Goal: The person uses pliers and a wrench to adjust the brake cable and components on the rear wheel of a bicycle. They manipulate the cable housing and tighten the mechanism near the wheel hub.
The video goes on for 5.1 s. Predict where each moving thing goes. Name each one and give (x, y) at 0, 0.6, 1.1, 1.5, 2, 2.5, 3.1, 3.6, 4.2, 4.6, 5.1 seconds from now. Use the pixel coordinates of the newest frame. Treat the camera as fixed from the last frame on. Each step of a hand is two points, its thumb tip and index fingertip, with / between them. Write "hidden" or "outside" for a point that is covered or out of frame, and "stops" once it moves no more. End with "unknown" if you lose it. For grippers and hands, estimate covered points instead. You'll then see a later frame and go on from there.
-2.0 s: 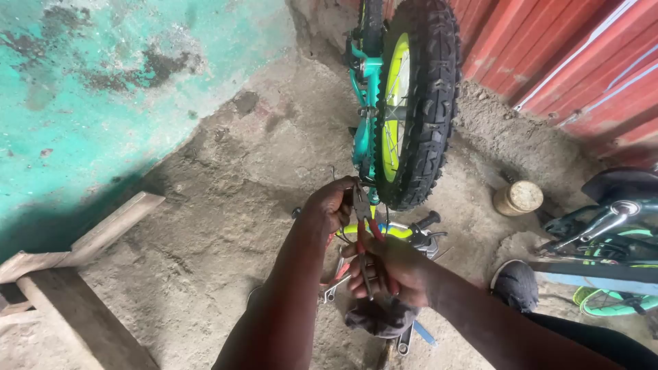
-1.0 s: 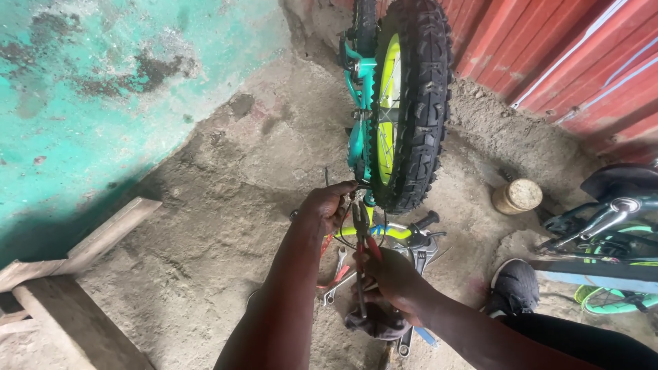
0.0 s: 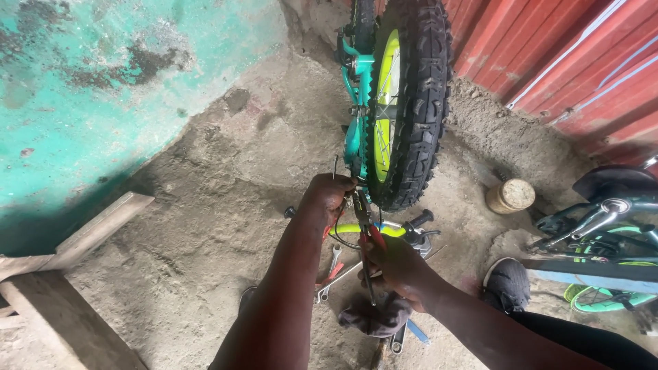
small silver wrench: (335, 172) (335, 171) (336, 170) (334, 171) (329, 178) (320, 170) (339, 173) (335, 172) (337, 176) stops
left hand: (352, 183)/(354, 186) (352, 187)/(348, 186) (351, 187)/(348, 185) (352, 184)/(347, 185) (344, 181)/(347, 194) (348, 185)/(338, 183) (348, 184)/(350, 186) stops
right hand: (368, 243)/(360, 255) (366, 240)/(361, 251) (370, 242)/(361, 252) (363, 240)/(362, 256) (363, 228)/(358, 251) (365, 231)/(355, 254) (366, 239)/(355, 246) (370, 237)/(354, 244) (369, 242)/(352, 245) (369, 241)/(354, 246) (371, 240)/(365, 234)

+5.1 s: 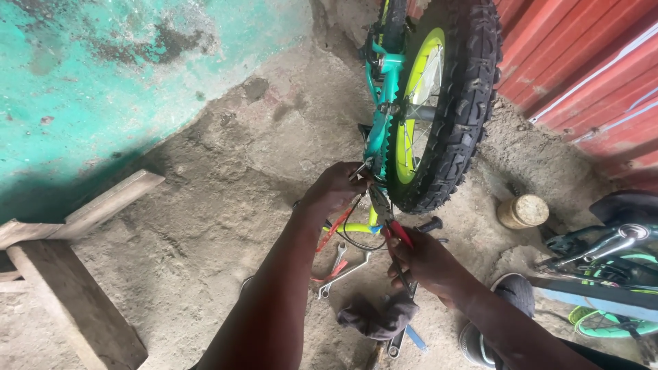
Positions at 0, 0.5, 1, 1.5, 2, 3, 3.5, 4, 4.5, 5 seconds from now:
red-handled pliers: (389, 222) (388, 220) (382, 218) (386, 221) (379, 221) (384, 268) (386, 284) (390, 292) (392, 245) (390, 237)
small silver wrench: (357, 173) (356, 169) (359, 169) (365, 173) hidden hidden (313, 174) (330, 188) (347, 203) (331, 193)
teal and neon yellow child's bicycle: (416, 112) (417, 111) (415, 111) (416, 109) (417, 102) (440, 114) (413, 107) stops
left hand: (366, 186)/(371, 180) (361, 185)/(365, 171) (369, 182)/(370, 175) (372, 180)/(367, 174) (398, 60)/(385, 95) (421, 84)/(420, 103) (333, 172)/(334, 178) (357, 255)/(356, 264) (363, 214)/(368, 215) (358, 186)/(359, 192)
right hand: (389, 238)/(381, 232) (389, 241)/(377, 247) (381, 232)/(370, 243) (381, 236)/(377, 248) (374, 244)/(368, 250) unknown

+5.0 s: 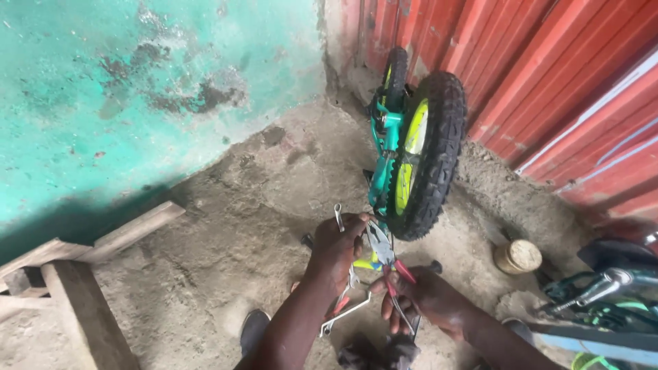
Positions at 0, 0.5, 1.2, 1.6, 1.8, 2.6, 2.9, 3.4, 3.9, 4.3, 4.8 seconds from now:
red-handled pliers: (391, 265) (387, 262) (380, 270) (378, 268) (379, 267) (381, 263) (387, 260) (386, 257) (386, 259) (387, 254) (381, 249)
small silver wrench: (341, 224) (344, 229) (340, 234) (338, 231) (337, 221) (339, 214) (344, 213) (363, 222) (365, 231) (360, 225) (354, 219)
left hand: (364, 220)/(366, 224) (362, 217)/(368, 222) (359, 229)/(363, 230) (358, 231)/(360, 227) (359, 230)/(360, 222) (360, 221)/(366, 212) (357, 221)/(360, 219) (361, 224)/(367, 219) (359, 226)/(370, 217) (366, 222)/(365, 215) (357, 223)/(362, 212)
right hand: (391, 269)/(375, 292) (390, 271)/(368, 287) (390, 287)/(377, 294) (384, 282)/(374, 289) (384, 283)/(374, 288) (383, 275)/(373, 281) (392, 278)/(385, 283) (387, 278)/(377, 279) (386, 277)/(376, 282) (392, 278)/(377, 273) (382, 275)/(379, 268)

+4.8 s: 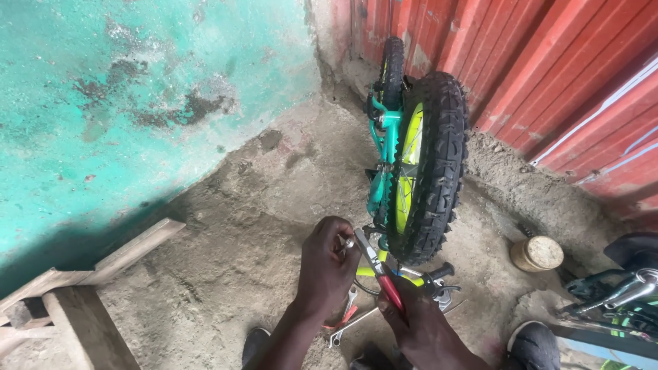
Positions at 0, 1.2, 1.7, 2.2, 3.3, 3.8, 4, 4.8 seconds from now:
red-handled pliers: (380, 272) (364, 299) (380, 260) (439, 304) (379, 276) (392, 271) (391, 271) (385, 280)
small silver wrench: (347, 246) (280, 229) (311, 223) (316, 300) (342, 254) (360, 270) (352, 263) (335, 254)
left hand: (350, 249)/(354, 238) (300, 228)/(302, 231) (328, 226)/(328, 226) (341, 295)/(343, 302) (354, 257)/(358, 264) (367, 272)/(371, 280) (362, 266)/(366, 272) (354, 255)/(355, 255)
right hand: (382, 303)/(379, 292) (369, 315)/(359, 271) (383, 287)/(367, 274) (429, 338)/(419, 304) (385, 299)/(372, 297) (397, 295)/(384, 284) (396, 296)/(384, 288) (393, 307)/(384, 297)

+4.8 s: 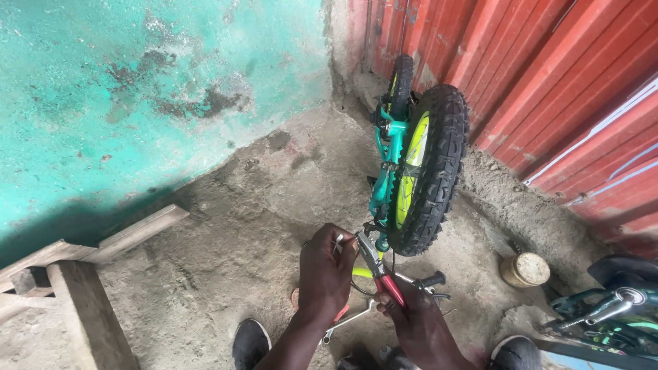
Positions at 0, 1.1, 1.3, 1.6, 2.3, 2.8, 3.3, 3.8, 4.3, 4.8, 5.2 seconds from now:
red-handled pliers: (380, 274) (383, 270) (379, 272) (380, 274) (381, 281) stops
small silver wrench: (337, 243) (343, 244) (347, 243) (351, 250) (346, 251) stops
right hand: (387, 300)/(378, 290) (385, 294)/(377, 286) (383, 299)/(375, 288) (382, 298)/(374, 289) (385, 307)/(376, 301) (384, 301)/(378, 294) (385, 307)/(378, 305) (386, 312)/(380, 317) (384, 308)/(378, 319) (385, 307)/(378, 314) (387, 306)/(380, 313)

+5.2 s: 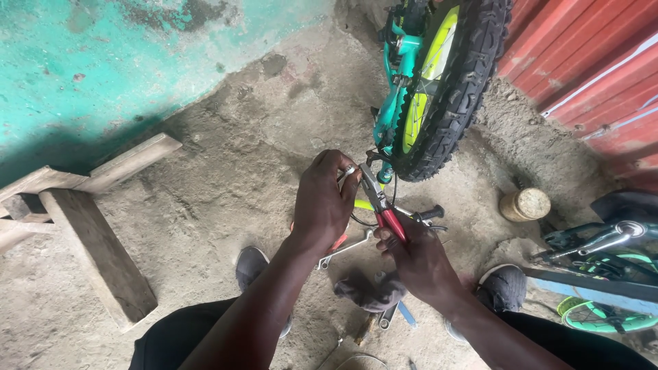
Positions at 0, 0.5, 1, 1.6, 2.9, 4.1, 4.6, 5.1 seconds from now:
red-handled pliers: (382, 209) (383, 206) (382, 205) (382, 205) (380, 210) (390, 199) (419, 267) (433, 234)
small silver wrench: (347, 174) (347, 173) (347, 172) (346, 172) (347, 173) (356, 174) (363, 210) (359, 234)
left hand: (356, 174)/(352, 175) (354, 176)/(352, 171) (354, 174)/(352, 170) (351, 175)/(352, 171) (352, 178)/(355, 171) (361, 176)/(366, 181) (380, 221)/(383, 224) (382, 246)/(382, 240)
right hand: (388, 229)/(380, 236) (383, 230)/(371, 228) (383, 229)/(372, 228) (384, 229)/(373, 228) (378, 234)/(368, 241) (388, 219)/(382, 226) (419, 294)/(404, 289) (413, 255)/(413, 246)

